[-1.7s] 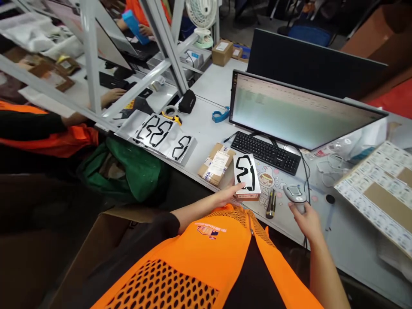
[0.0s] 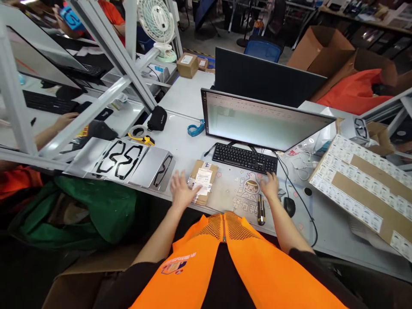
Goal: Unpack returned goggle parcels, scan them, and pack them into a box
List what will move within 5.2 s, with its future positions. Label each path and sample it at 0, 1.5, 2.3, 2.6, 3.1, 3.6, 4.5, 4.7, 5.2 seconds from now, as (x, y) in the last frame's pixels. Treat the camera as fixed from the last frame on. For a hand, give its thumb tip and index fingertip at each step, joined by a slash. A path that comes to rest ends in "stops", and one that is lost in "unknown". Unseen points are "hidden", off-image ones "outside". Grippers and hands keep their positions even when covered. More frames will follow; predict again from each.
gray barcode scanner: hidden (275, 195) (259, 190) (264, 192) (252, 194) (252, 192) (268, 201) (254, 195) (258, 184)
small brown cardboard parcel: (202, 181) (229, 191) stops
left hand: (199, 184)/(184, 170) (228, 204)/(227, 191) (228, 202)/(226, 194) stops
right hand: (263, 180)/(268, 173) (273, 201)/(273, 200) (259, 200)/(262, 200) (266, 201)/(270, 204) (255, 203)/(252, 196) (255, 203)/(256, 197) (272, 213)/(278, 215) (257, 205)/(258, 202) (258, 192)/(262, 193)

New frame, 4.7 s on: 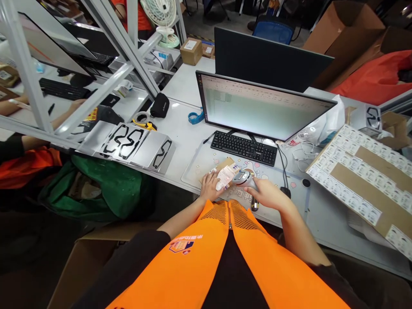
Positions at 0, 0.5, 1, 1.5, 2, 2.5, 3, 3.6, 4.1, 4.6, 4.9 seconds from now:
gray barcode scanner: (243, 179) (252, 171) (262, 177) (260, 178) (241, 193) (250, 180) (265, 176) stops
small brown cardboard parcel: (224, 175) (226, 174) (225, 175) (222, 178) (224, 180) (217, 177) (210, 174) (212, 173) (214, 174) (216, 170) (216, 178)
black and yellow utility knife: (254, 204) (254, 204) (254, 204) (254, 204) (254, 204) (254, 204) (254, 204) (254, 204) (259, 195) (259, 189) (258, 182)
left hand: (223, 187)/(221, 181) (223, 187)/(221, 181) (223, 188)/(219, 177) (212, 185)/(204, 177) (216, 188)/(206, 180) unknown
right hand: (246, 188)/(248, 186) (251, 178)/(256, 180) (259, 183)/(263, 184) (257, 184)/(259, 187) (247, 204)/(247, 201) (251, 190)/(254, 188) (261, 184)/(270, 178) (255, 163)/(258, 158) (250, 183)/(252, 180) (248, 182)/(247, 177) (241, 173)/(240, 175)

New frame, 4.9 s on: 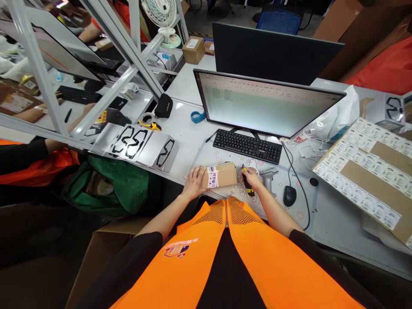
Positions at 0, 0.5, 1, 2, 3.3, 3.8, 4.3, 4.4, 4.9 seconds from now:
small brown cardboard parcel: (218, 176) (217, 183) (221, 190) (220, 189) (219, 187) (217, 188) (216, 190) (216, 190) (214, 186)
black and yellow utility knife: (247, 182) (247, 186) (244, 185) (242, 184) (203, 192) (228, 190) (260, 190) (256, 188) (259, 193)
left hand: (207, 187)/(206, 167) (208, 197)/(207, 183) (210, 204)/(209, 180) (209, 205)/(205, 179) (207, 202)/(207, 180) (207, 203)/(207, 180) (203, 192)/(206, 181) (202, 188)/(205, 181) (202, 171)/(201, 178)
right hand: (242, 172)/(242, 173) (241, 174)/(239, 179) (241, 186)/(239, 181) (240, 187)/(240, 183) (208, 196)/(210, 192) (227, 193)/(231, 191) (252, 186)/(257, 185) (252, 185)/(257, 185) (220, 193)/(219, 187)

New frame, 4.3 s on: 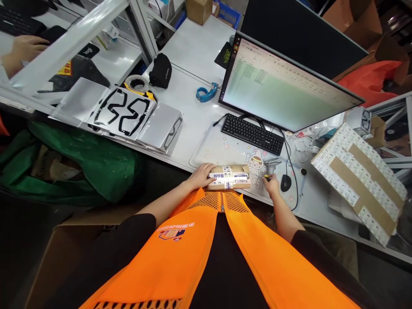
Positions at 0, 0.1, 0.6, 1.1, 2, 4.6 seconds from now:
white goggle box: hidden hidden (226, 178) (226, 178) (234, 179) (312, 242)
left hand: (216, 179)/(217, 168) (216, 175)/(216, 168) (210, 157)/(209, 165) (211, 157)/(209, 155) (219, 190)/(230, 165) (303, 250)/(297, 230)
right hand: (260, 174)/(263, 174) (259, 173)/(262, 174) (233, 180)/(231, 175) (238, 199)/(231, 193) (248, 188)/(246, 182) (324, 239)/(317, 234)

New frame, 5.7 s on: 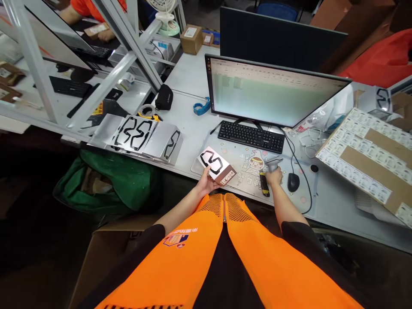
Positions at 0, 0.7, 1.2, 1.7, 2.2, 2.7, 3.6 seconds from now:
white goggle box: (164, 142) (164, 142) (164, 142) (164, 142) hidden hidden (176, 144)
white goggle box: (216, 167) (215, 163) (204, 168) (209, 162) (161, 142) (141, 134) (157, 136)
white goggle box: (107, 130) (107, 130) (107, 130) (107, 130) (107, 130) (106, 133) (122, 140)
left hand: (211, 166)/(221, 170) (213, 164)/(219, 170) (208, 169)/(198, 172) (208, 166)/(197, 159) (144, 152)/(145, 139) (92, 131)/(96, 131) (98, 151)/(110, 151)
right hand: (269, 173)/(277, 168) (267, 177)/(269, 174) (270, 177)/(277, 169) (220, 159)/(226, 150) unknown

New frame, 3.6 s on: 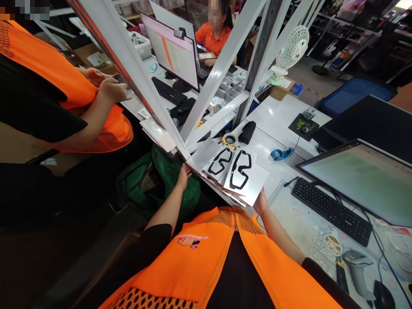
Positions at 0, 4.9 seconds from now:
white goggle box: (255, 185) (162, 276)
white goggle box: (240, 170) outside
pair of white goggle boxes: (220, 164) (133, 299)
right hand: (260, 183)/(247, 181) (146, 287)/(154, 269)

